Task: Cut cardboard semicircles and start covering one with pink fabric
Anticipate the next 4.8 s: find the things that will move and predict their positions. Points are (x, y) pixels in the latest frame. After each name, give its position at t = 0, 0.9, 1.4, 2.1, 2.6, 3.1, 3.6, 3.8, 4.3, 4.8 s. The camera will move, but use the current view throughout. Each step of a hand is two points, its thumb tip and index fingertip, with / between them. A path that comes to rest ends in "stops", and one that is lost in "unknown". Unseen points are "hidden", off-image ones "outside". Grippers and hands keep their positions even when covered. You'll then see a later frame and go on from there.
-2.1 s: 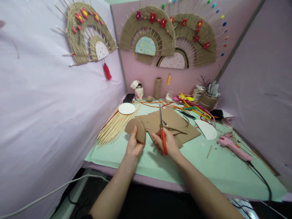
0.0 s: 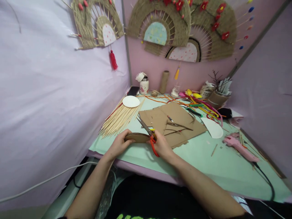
stacked cardboard semicircles: (138, 138) (139, 138) (141, 135) (147, 120) (133, 120) (128, 116) (129, 117) stops
red and yellow handled scissors: (150, 133) (163, 130) (168, 129) (178, 119) (169, 119) (152, 130) (150, 131) stops
left hand: (134, 139)/(133, 138) (134, 139)/(132, 138) (135, 137)/(132, 135) (148, 134)/(142, 121) (140, 120)/(139, 115) (132, 117)/(133, 111) (133, 118)/(134, 112) (134, 119)/(135, 113) stops
right hand: (148, 139)/(151, 139) (158, 137)/(159, 135) (153, 140)/(159, 132) (160, 124)/(170, 125) (156, 124)/(161, 122) (148, 135)/(152, 132) (146, 136)/(152, 135) (146, 135)/(153, 136) (145, 136)/(152, 136) (143, 139)/(152, 137)

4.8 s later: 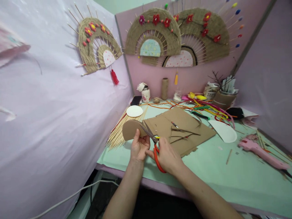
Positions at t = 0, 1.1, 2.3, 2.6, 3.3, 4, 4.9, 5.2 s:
right hand: (148, 148)/(157, 146) (151, 141)/(158, 149) (149, 147)/(157, 149) (149, 147)/(157, 151) (152, 144)/(158, 147) (150, 146)/(156, 148) (152, 143)/(159, 149) (151, 142)/(160, 148)

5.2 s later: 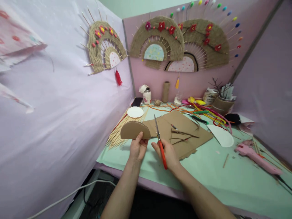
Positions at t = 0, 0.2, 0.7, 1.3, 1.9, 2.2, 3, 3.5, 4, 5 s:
stacked cardboard semicircles: (135, 130) (135, 131) (131, 131) (140, 132) (142, 132) (142, 132) (146, 133) (214, 149) (175, 181) (139, 181)
red and yellow handled scissors: (159, 140) (159, 141) (183, 119) (206, 116) (214, 119) (216, 122) stops
large cardboard sheet: (178, 133) (178, 133) (178, 133) (178, 133) (178, 133) (178, 133) (178, 133) (178, 133) (176, 132) outside
small metal drawing compass: (174, 128) (174, 128) (174, 128) (174, 128) (174, 128) (174, 128) (192, 110) hidden hidden hidden
left hand: (142, 131)/(140, 128) (142, 131)/(140, 128) (139, 132)/(135, 129) (150, 136)/(147, 131) (150, 136)/(148, 132) (151, 136)/(148, 132) (155, 137)/(151, 131) (170, 131)/(169, 126) (163, 119)/(158, 117) (167, 55)/(170, 58)
right hand: (152, 143)/(159, 149) (151, 144)/(158, 149) (178, 122)/(184, 123) (208, 116)/(211, 113) (214, 118)/(218, 116) (180, 123)/(182, 125) (190, 110)/(193, 112) (211, 142)/(206, 142) (179, 174)/(171, 173) (141, 174)/(141, 173)

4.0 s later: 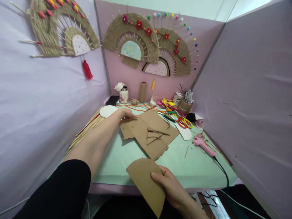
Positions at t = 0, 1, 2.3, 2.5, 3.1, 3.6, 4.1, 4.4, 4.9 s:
stacked cardboard semicircles: (147, 182) (109, 192) (121, 181) (122, 180) (128, 163) (146, 118) (177, 175) (162, 151) (188, 167)
large cardboard sheet: (151, 132) (265, 104) (93, 109) (94, 109) (85, 106) stops
left hand: (139, 120)/(135, 118) (141, 55)/(145, 59) (92, 88)/(83, 85) (91, 90)/(84, 84) (110, 100)/(102, 89) (116, 129)/(117, 128) (110, 131)/(112, 131) (109, 131)/(111, 130) (118, 131)/(119, 131)
right hand: (151, 174)/(144, 174) (111, 184)/(112, 182) (124, 173)/(121, 171) (124, 172)/(121, 171) (133, 158)/(129, 157) (149, 120)/(148, 119) (183, 166)/(178, 170) (168, 149)/(164, 150) (192, 162)/(190, 161)

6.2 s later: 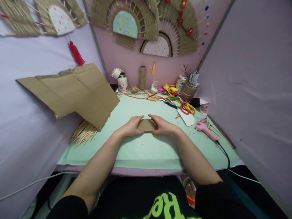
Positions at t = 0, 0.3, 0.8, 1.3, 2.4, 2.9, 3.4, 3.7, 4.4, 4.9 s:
stacked cardboard semicircles: (147, 125) (146, 125) (146, 126) (145, 119) stops
left hand: (143, 133)/(145, 116) (143, 133)/(143, 116) (142, 131)/(141, 119) (142, 123)/(141, 118) (144, 122)/(141, 117) (144, 122)/(138, 121) (142, 125)/(139, 117) (136, 125)/(136, 123) stops
right hand: (154, 133)/(147, 115) (152, 133)/(147, 115) (153, 132)/(152, 123) (149, 125)/(150, 110) (147, 125)/(148, 114) (147, 126)/(147, 114) (149, 121)/(148, 120) stops

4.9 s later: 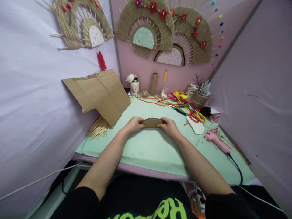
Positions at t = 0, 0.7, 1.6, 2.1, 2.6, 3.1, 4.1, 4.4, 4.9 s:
stacked cardboard semicircles: (152, 122) (153, 122) (150, 116) (151, 116) (152, 122) stops
left hand: (145, 126)/(145, 126) (149, 126)/(149, 124) (146, 119)/(146, 119) (148, 121)/(146, 120) (148, 126)/(147, 125) (152, 125)/(152, 121) (152, 125)/(151, 123) (151, 122)/(149, 119) (152, 124)/(151, 119)
right hand: (158, 124)/(158, 123) (158, 124)/(158, 123) (161, 126)/(159, 118) (160, 125)/(158, 116) (159, 125)/(158, 124) (158, 125)/(159, 124) (155, 135)/(159, 119) (160, 129)/(161, 115) (158, 124)/(159, 124)

